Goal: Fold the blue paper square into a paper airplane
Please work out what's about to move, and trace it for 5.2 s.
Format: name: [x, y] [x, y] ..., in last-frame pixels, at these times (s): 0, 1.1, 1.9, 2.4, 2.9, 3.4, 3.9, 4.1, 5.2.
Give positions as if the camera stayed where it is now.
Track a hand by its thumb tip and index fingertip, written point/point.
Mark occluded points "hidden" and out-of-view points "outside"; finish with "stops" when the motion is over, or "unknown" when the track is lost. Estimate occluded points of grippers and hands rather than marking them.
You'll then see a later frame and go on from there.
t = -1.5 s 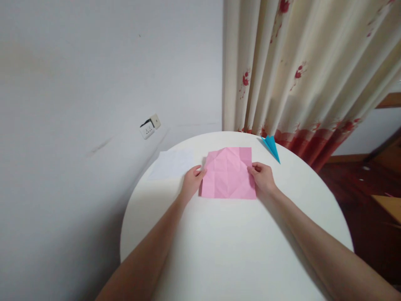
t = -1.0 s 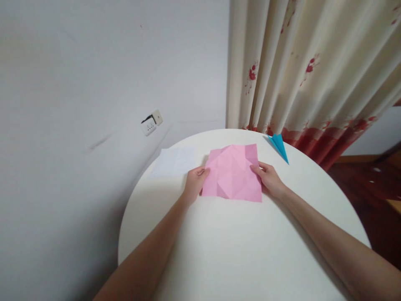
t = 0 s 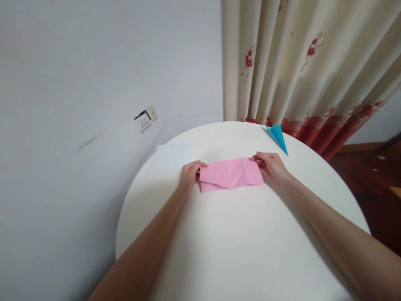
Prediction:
pink paper sheet: [231, 174] [232, 181] stops
left hand: [202, 165]/[207, 168] [230, 186]/[232, 172] stops
right hand: [254, 156]/[252, 161] [231, 182]/[230, 168] stops

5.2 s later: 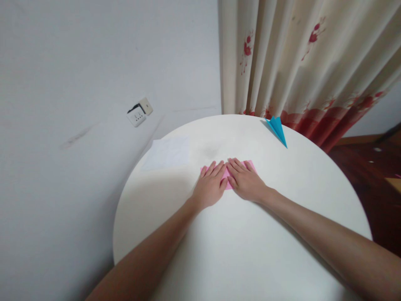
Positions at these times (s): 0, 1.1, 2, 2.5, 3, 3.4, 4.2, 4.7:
left hand: [226, 179]/[227, 166] [222, 177]/[216, 164] [227, 179]/[228, 167] stops
right hand: [229, 177]/[227, 164] [232, 174]/[235, 160] [229, 177]/[227, 164] stops

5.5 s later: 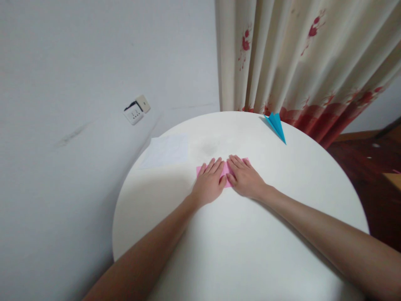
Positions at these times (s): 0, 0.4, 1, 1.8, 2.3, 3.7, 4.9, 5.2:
right hand: [228, 174]/[228, 160] [227, 175]/[224, 162] [228, 174]/[226, 161] [229, 173]/[226, 161] [242, 162]/[240, 155] [228, 176]/[224, 174] [252, 181]/[248, 154] [253, 157]/[252, 149]

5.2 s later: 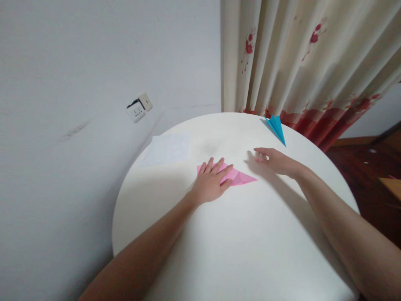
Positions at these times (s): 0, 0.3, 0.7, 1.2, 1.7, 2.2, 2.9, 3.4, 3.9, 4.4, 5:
pink paper sheet: [229, 175] [226, 175] [224, 173] [227, 174] [226, 175] [226, 175] [228, 176] [222, 164] [224, 158] [228, 160] [230, 161]
left hand: [231, 181]/[232, 166] [232, 182]/[229, 164] [226, 176]/[222, 161] [227, 179]/[229, 164] [230, 181]/[227, 164] [232, 182]/[228, 165] [235, 183]/[230, 161] [209, 155]/[205, 144] [209, 155]/[206, 142] [219, 163]/[217, 153] [223, 164]/[222, 171]
right hand: [254, 158]/[253, 150] [234, 174]/[227, 158] [229, 175]/[225, 162] [229, 175]/[226, 161] [231, 174]/[226, 162] [233, 175]/[227, 168] [235, 173]/[236, 176] [233, 163]/[238, 166] [237, 157]/[241, 161] stops

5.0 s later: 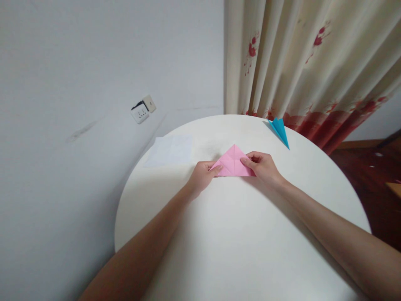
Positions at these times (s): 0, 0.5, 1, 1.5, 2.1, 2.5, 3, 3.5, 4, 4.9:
pink paper sheet: [233, 163] [232, 172] [232, 175] [225, 176] [231, 174] [228, 174] [223, 175] [226, 171] [233, 165] [228, 176]
left hand: [226, 166]/[225, 172] [218, 173]/[225, 160] [229, 179]/[232, 165] [222, 176]/[222, 163] [226, 178]/[228, 165] [227, 177]/[229, 165] [217, 178]/[216, 164] [228, 190]/[224, 171] [228, 189]/[217, 171] [226, 179]/[228, 166]
right hand: [240, 157]/[243, 163] [238, 168]/[239, 171] [235, 174]/[231, 161] [228, 179]/[222, 165] [245, 169]/[250, 158] [232, 177]/[230, 163] [231, 177]/[229, 164] [234, 173]/[233, 160] [244, 165]/[244, 154] [232, 175]/[227, 161]

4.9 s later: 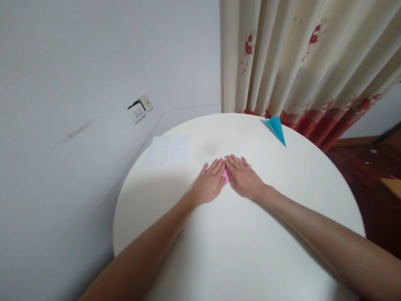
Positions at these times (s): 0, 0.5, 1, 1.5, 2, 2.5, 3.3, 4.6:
left hand: [224, 177]/[226, 164] [225, 178]/[225, 164] [225, 177]/[227, 165] [223, 176]/[221, 162] [220, 173]/[216, 160] [230, 182]/[223, 162] [222, 174]/[223, 163] [219, 168]/[222, 157]
right hand: [230, 174]/[225, 160] [242, 167]/[253, 157] [231, 173]/[229, 160] [228, 174]/[228, 161] [229, 174]/[228, 161] [230, 174]/[227, 163] [235, 173]/[227, 161] [240, 166]/[230, 163]

